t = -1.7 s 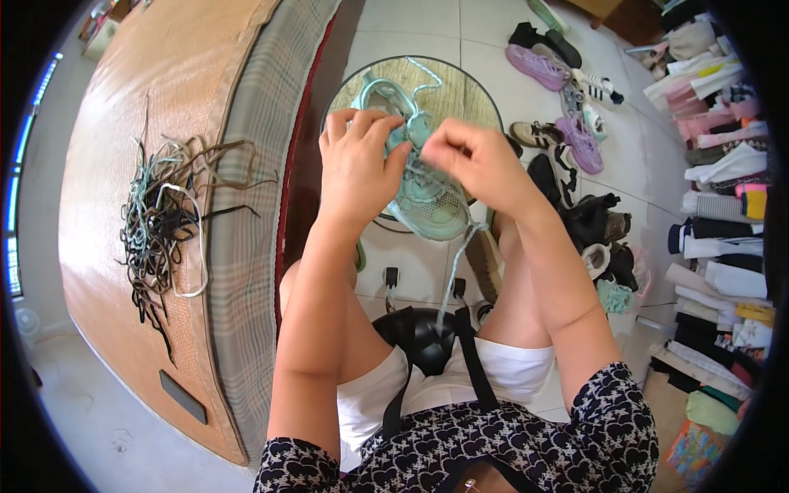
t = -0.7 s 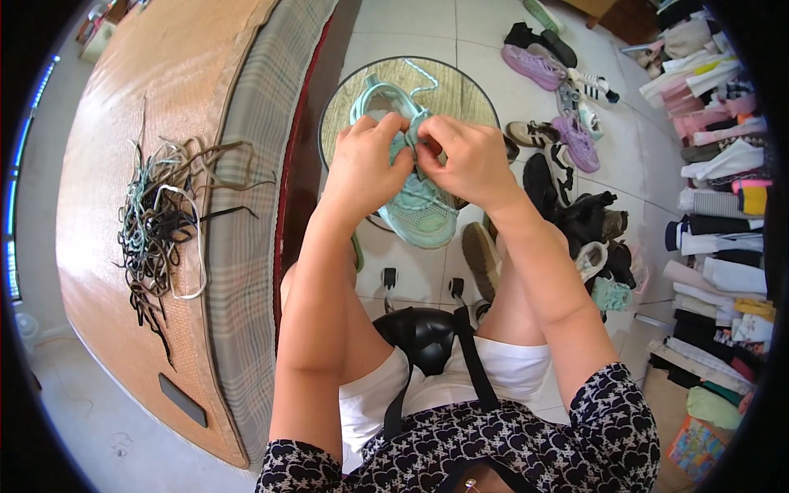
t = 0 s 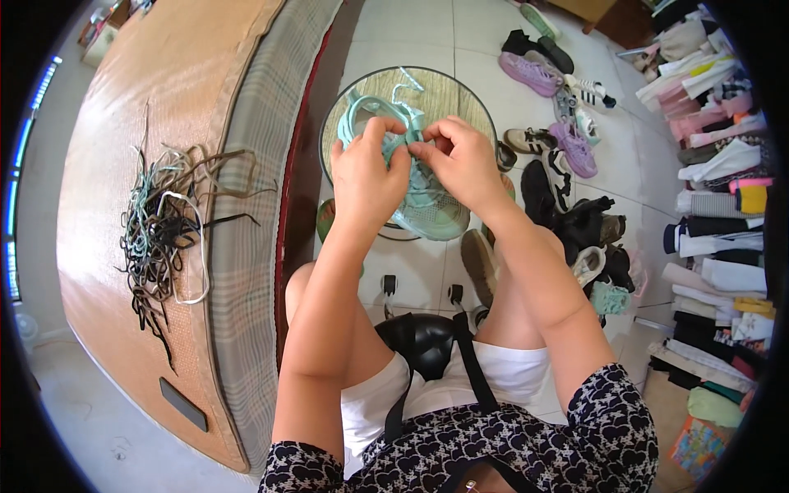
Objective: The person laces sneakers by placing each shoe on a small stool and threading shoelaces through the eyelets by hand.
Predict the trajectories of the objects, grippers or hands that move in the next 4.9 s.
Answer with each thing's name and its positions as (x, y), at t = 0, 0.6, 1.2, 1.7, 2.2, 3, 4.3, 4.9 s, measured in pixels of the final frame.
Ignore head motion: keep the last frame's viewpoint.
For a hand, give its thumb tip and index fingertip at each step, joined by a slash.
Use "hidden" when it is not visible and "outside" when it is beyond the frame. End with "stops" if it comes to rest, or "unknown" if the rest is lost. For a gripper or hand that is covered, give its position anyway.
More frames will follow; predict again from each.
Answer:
mint green sneaker: (407, 170) (405, 171) (407, 180) (406, 185) (393, 172) (401, 176) (408, 150) (408, 156)
mint green shoelace: (417, 160) (418, 154) (417, 179) (420, 188) (430, 179) (449, 162) (423, 142) (422, 149)
left hand: (401, 148)/(394, 132) (392, 136)/(382, 125) (393, 130)/(387, 120) (404, 168)/(411, 132) (372, 142)/(374, 117) (389, 138)/(377, 125) (402, 128)/(379, 136) (402, 132)/(397, 114)
right hand: (416, 148)/(426, 140) (431, 147)/(441, 147) (432, 202)/(447, 206) (413, 180)/(438, 179) (487, 227)/(495, 225) (500, 100)/(497, 109) (413, 153)/(430, 149) (427, 180)/(435, 177)

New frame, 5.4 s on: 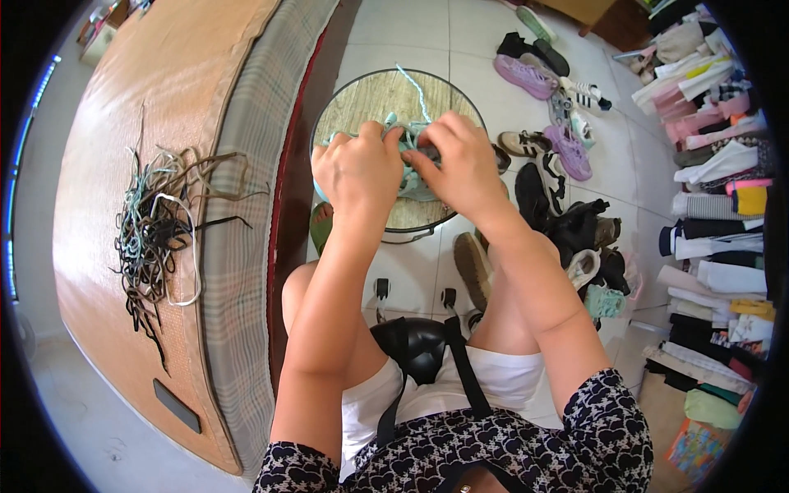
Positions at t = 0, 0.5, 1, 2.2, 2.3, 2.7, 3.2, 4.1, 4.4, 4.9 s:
mint green shoelace: (412, 142) (447, 151) (417, 133) (414, 158) (414, 161) (418, 168) (415, 161) (432, 159) (402, 182) (427, 199)
left hand: (393, 129)/(376, 144) (388, 125)/(368, 134) (393, 121)/(372, 133) (395, 177)/(397, 178) (385, 177)/(387, 179) (360, 180)/(367, 179) (362, 177)/(369, 177) (371, 178)/(375, 177) (366, 180)/(372, 178) (376, 145)/(362, 129)
right hand: (407, 155)/(428, 146) (492, 114)/(498, 120) (411, 157)/(430, 154) (425, 155)/(415, 149) (421, 158)/(415, 152) (451, 123)/(450, 123) (453, 123)/(451, 122) (512, 100)/(515, 99) (403, 176)/(414, 164) (444, 214)/(437, 213)

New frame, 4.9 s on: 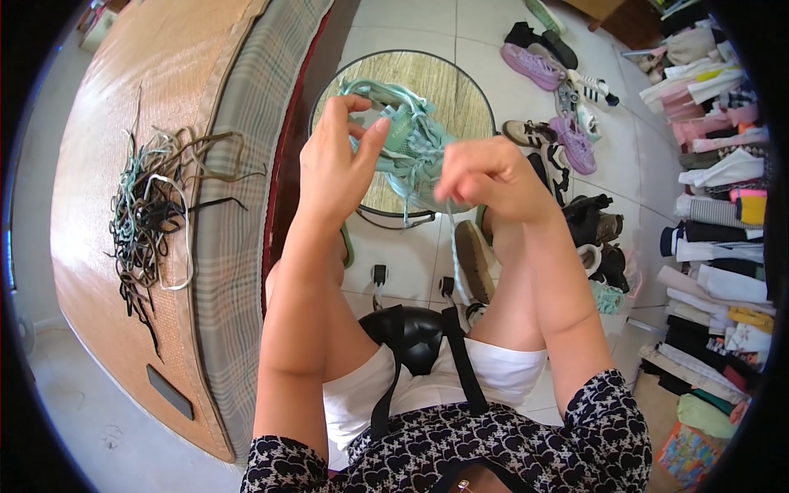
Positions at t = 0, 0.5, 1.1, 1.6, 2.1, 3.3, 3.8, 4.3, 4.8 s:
mint green sneaker: (401, 143) (407, 155) (400, 157) (398, 162) (397, 161) (394, 148) (400, 161) (392, 165) (395, 171)
mint green shoelace: (432, 182) (420, 149) (407, 149) (403, 162) (419, 148) (413, 151) (417, 165) (423, 146) (424, 173)
left hand: (380, 124)/(366, 107) (396, 130)/(386, 131) (385, 119)/(362, 132) (384, 122)/(371, 133) (398, 115)/(373, 114) (382, 114)/(373, 106) (390, 136)/(387, 117) (393, 135)/(379, 130) (413, 136)/(417, 131)
right hand: (449, 198)/(441, 197) (439, 118)/(437, 117) (428, 121)/(429, 113) (418, 149)/(418, 138) (465, 120)/(471, 120) (421, 146)/(427, 141) (430, 145)/(437, 140) (437, 137)/(445, 135) (427, 144)/(437, 138)

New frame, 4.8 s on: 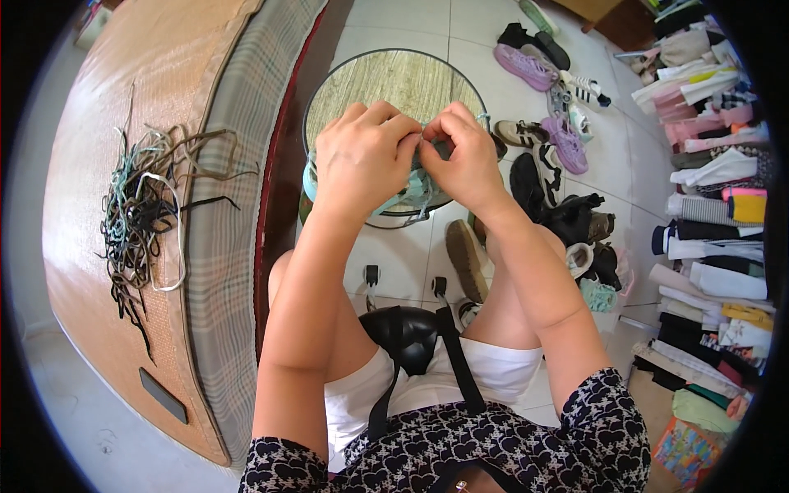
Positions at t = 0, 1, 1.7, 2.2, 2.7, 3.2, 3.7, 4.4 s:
mint green sneaker: (390, 170) (393, 165) (393, 168) (403, 164) (395, 166) (396, 167) (396, 160) (395, 151)
mint green shoelace: (419, 173) (430, 149) (432, 151) (447, 132) (421, 145) (437, 139) (456, 128) (411, 168)
left hand: (408, 136)/(413, 130) (401, 135)/(397, 125) (401, 135)/(398, 126) (404, 129)/(397, 119) (403, 134)/(398, 124) (402, 134)/(395, 127) (399, 120)/(389, 118) (376, 169)/(391, 164)
right hand: (422, 144)/(432, 138) (455, 146)/(459, 140) (463, 122)/(470, 104) (526, 98)/(534, 101) (432, 130)/(440, 122) (471, 98)/(471, 87) (541, 86)/(548, 84) (425, 163)/(416, 155)

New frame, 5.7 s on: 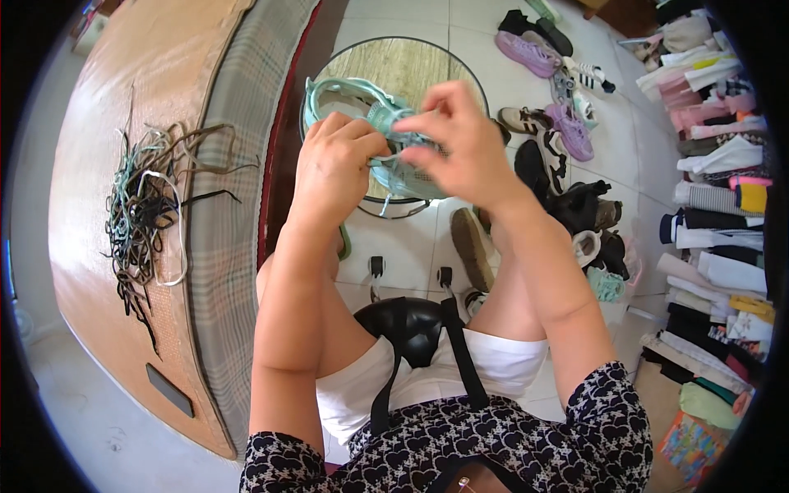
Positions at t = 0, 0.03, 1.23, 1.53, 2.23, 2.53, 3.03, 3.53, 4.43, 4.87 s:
mint green sneaker: (382, 138) (380, 139) (391, 143) (394, 145) (391, 137) (406, 157) (404, 139) (405, 138) (403, 155) (408, 128)
mint green shoelace: (397, 150) (395, 151) (421, 143) (440, 134) (424, 141) (451, 166) (440, 139) (449, 126) (405, 164) (435, 151)
left hand: (363, 155)/(380, 150) (361, 155)/(378, 151) (366, 156)/(384, 153) (364, 161)/(384, 155) (404, 152)/(402, 141) (397, 177)/(403, 168) (406, 155)/(405, 143) (424, 138)/(417, 131) (392, 161)/(376, 148) (440, 152)/(428, 132)
right hand: (416, 141)/(423, 119) (392, 161)/(400, 135) (446, 103)/(451, 101) (498, 75)/(500, 77) (418, 123)/(435, 127) (538, 60)/(521, 81) (455, 122)/(460, 121) (478, 96)/(479, 87) (421, 144)/(421, 129) (396, 211)/(397, 213)

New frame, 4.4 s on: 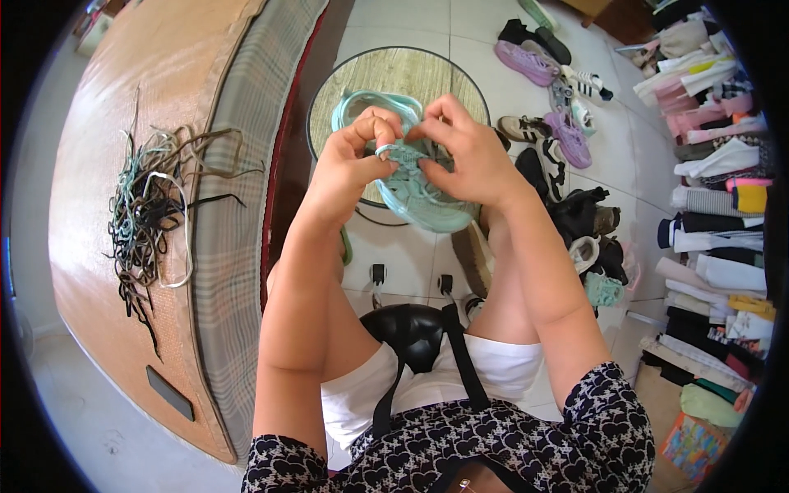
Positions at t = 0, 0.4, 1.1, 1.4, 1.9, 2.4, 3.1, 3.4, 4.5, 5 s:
mint green sneaker: (404, 161) (408, 135) (407, 140) (409, 143) (405, 143) (399, 136) (407, 144) (394, 140) (392, 139) (398, 141)
mint green shoelace: (407, 170) (436, 158) (419, 139) (394, 197) (375, 139) (435, 166) (421, 151) (416, 144) (414, 135) (419, 157)
left hand: (394, 167)/(379, 155) (440, 159)/(428, 140) (400, 134)/(398, 116) (444, 153)/(446, 141) (353, 107)/(371, 95) (416, 141)/(403, 111) (404, 141)/(390, 102) (394, 116)/(372, 95) (397, 105)/(387, 87) (401, 104)/(394, 84)
right hand: (422, 152)/(422, 137) (399, 216)/(400, 217) (432, 134)/(431, 128) (371, 277)/(352, 282) (428, 147)/(426, 139) (481, 145)/(472, 146) (435, 178)/(446, 157) (431, 160)/(443, 151) (397, 148)/(429, 157) (405, 258)/(418, 253)

